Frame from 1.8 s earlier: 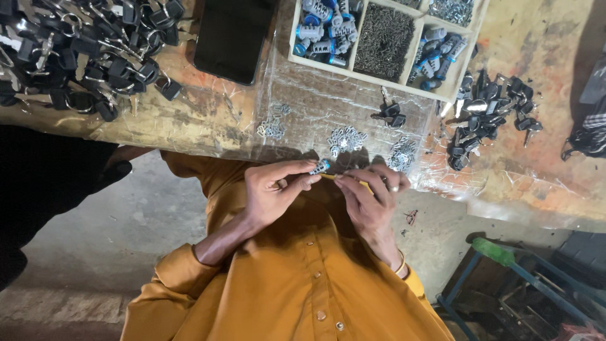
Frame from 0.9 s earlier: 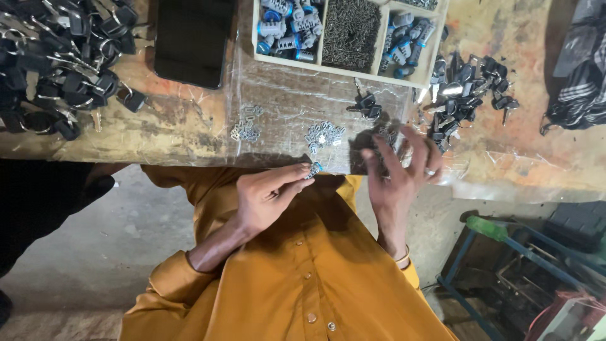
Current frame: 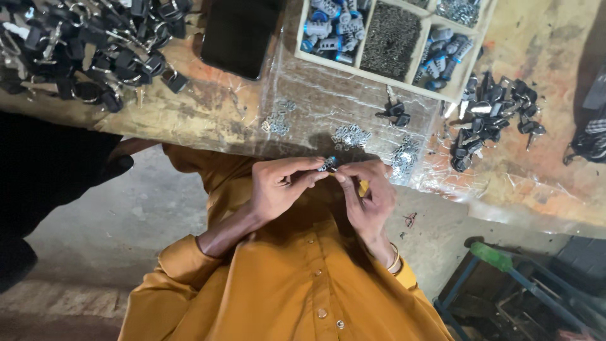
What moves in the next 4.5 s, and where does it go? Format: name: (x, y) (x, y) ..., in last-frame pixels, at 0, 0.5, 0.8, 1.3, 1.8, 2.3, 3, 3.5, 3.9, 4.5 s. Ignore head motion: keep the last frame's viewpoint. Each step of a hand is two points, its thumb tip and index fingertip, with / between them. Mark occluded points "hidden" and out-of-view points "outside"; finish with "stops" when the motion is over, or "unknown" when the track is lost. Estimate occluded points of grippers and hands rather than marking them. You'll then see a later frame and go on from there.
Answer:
silver lock cylinder with blue end: (328, 165) (310, 158) (281, 149) (300, 152) (301, 152) (291, 149) (306, 157) (327, 164) (331, 167) (324, 167)
left hand: (317, 174)/(320, 161) (297, 168)/(299, 156) (272, 159)/(271, 148) (291, 164)/(290, 150) (291, 164)/(291, 155) (275, 160)/(280, 150) (293, 166)/(297, 156) (319, 174)/(320, 161) (318, 179)/(321, 170) (312, 175)/(315, 164)
right hand: (340, 172)/(347, 168) (319, 165)/(317, 147) (302, 162)/(313, 139) (319, 167)/(321, 161) (307, 163)/(310, 156) (298, 171)/(311, 133) (339, 167)/(342, 156) (341, 171)/(338, 161) (333, 182)/(340, 171) (355, 190)/(355, 181)

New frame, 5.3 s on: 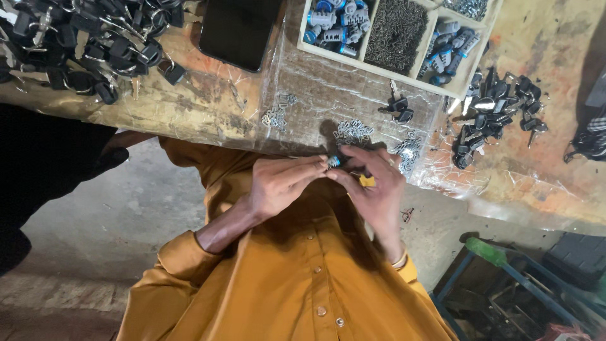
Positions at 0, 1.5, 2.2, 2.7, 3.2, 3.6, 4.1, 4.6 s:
silver lock cylinder with blue end: (332, 162) (326, 172) (323, 178) (320, 176) (318, 180) (317, 180) (314, 178) (317, 182)
black-headed keys on a ring: (398, 107) (356, 171) (348, 174) (346, 176) (347, 180) (346, 181) (345, 179) (338, 184)
left hand: (321, 173)/(325, 165) (327, 177)/(326, 165) (323, 184)/(322, 173) (318, 182)/(317, 171) (314, 188)/(313, 176) (317, 187)/(315, 172) (317, 184)/(318, 163) (316, 187)/(314, 175)
right hand: (332, 175)/(343, 160) (354, 174)/(360, 162) (339, 182)/(345, 170) (339, 184)/(341, 168) (337, 188)/(337, 173) (336, 188)/(336, 173) (336, 186)/(338, 172) (328, 187)/(331, 174)

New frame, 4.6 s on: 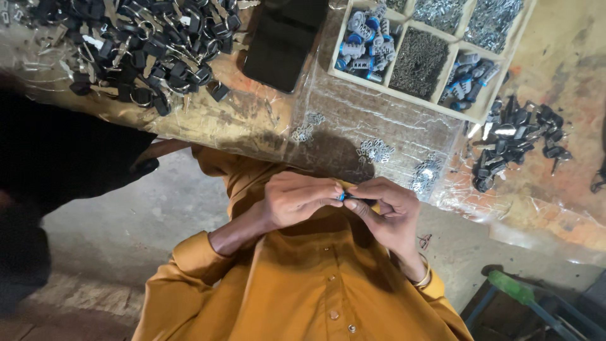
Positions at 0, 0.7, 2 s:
left hand: (337, 202)/(336, 190) (343, 183)/(338, 174) (438, 84)/(443, 87)
right hand: (349, 203)/(352, 191) outside (526, 135)/(529, 139)

